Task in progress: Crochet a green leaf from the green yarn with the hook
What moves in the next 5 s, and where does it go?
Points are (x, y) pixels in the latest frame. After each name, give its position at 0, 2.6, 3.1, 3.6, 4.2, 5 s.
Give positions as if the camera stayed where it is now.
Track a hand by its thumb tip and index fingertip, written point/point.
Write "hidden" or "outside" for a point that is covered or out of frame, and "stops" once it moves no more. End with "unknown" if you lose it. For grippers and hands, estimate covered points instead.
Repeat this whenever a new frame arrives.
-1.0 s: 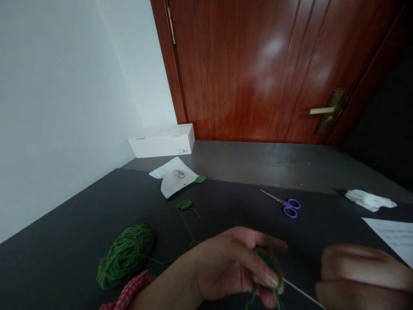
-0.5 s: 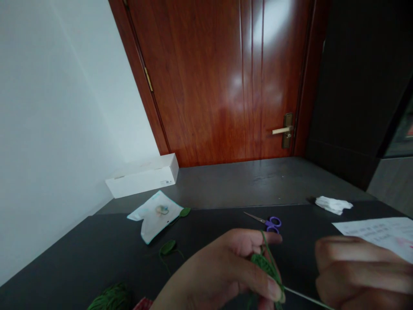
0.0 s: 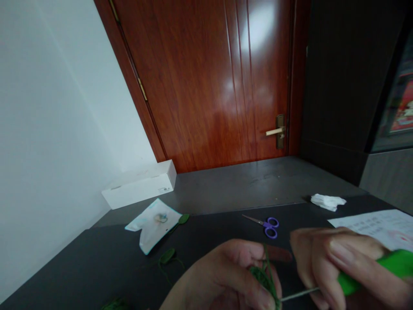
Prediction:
green-handled crochet hook: (368, 274) hidden (400, 297) outside (378, 269) (333, 242)
green crochet leaf in progress: (264, 282) (273, 292) (272, 291) (273, 292) (272, 292) (258, 265)
left hand: outside/(298, 269) outside/(315, 303) outside/(315, 305) outside/(312, 303) outside (285, 285)/(259, 216)

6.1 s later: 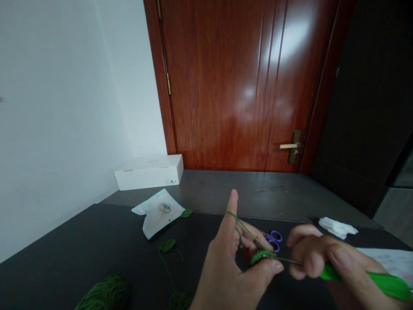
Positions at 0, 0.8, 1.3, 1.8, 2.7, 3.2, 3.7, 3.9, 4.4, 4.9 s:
green-handled crochet hook: (355, 278) hidden hidden (320, 302) (312, 248) (325, 248) (363, 263) (374, 279) (357, 287) (314, 276)
green crochet leaf in progress: (263, 257) (266, 261) (267, 277) (273, 289) (273, 270) (278, 279) (276, 278) (275, 274) (274, 268) (274, 264)
left hand: (280, 261)/(231, 192) (282, 270)/(235, 200) outside/(261, 222) outside/(291, 254) (288, 277)/(241, 205) (288, 278)/(244, 207) (285, 278)/(242, 206) (284, 274)/(244, 204) (281, 263)/(241, 205) (277, 257)/(237, 206)

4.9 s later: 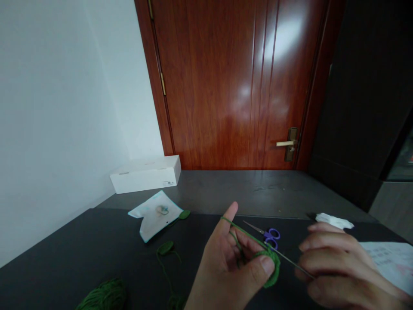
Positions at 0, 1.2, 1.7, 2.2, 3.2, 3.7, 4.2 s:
green-handled crochet hook: (310, 275) hidden hidden (363, 266) hidden hidden (365, 281)
green crochet leaf in progress: (270, 264) (268, 258) (276, 289) (277, 293) (267, 297) hidden hidden
left hand: (272, 257)/(234, 206) (269, 255)/(227, 197) (290, 297)/(259, 224) (294, 297)/(260, 219) outside/(305, 283) unknown

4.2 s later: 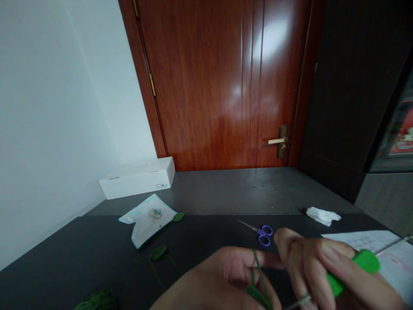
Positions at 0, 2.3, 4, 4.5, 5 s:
green-handled crochet hook: (348, 275) (370, 297) (283, 282) (301, 307) (333, 257)
green crochet leaf in progress: hidden hidden (250, 256) (258, 274) (264, 298)
right hand: (318, 250)/outside (327, 254)/outside outside (281, 304)/outside (304, 233)/(306, 283)

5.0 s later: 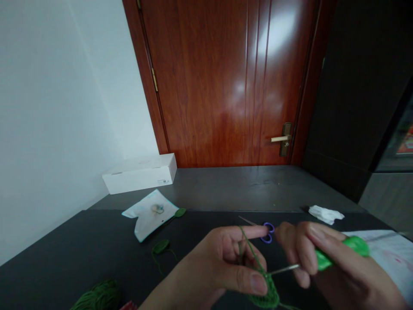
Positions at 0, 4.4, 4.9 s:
green-handled crochet hook: (339, 254) (358, 278) (352, 274)
right hand: (308, 230)/(310, 278) (328, 261)/outside outside

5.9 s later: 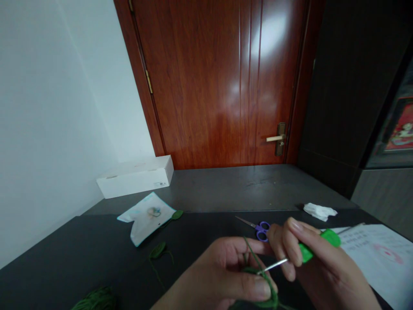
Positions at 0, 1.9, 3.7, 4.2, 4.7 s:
green-handled crochet hook: (316, 245) (351, 298) (282, 278) (293, 300) (353, 287)
green crochet leaf in progress: (265, 288) (259, 295) (249, 254) (258, 269) (264, 294)
left hand: (280, 302)/(290, 267) outside/(280, 252) (253, 254)/(228, 201) (269, 270)/(246, 213) (279, 303)/(264, 230)
right hand: (290, 224)/(298, 272) (346, 285)/outside (313, 301)/outside (276, 294)/(268, 296) (338, 284)/outside

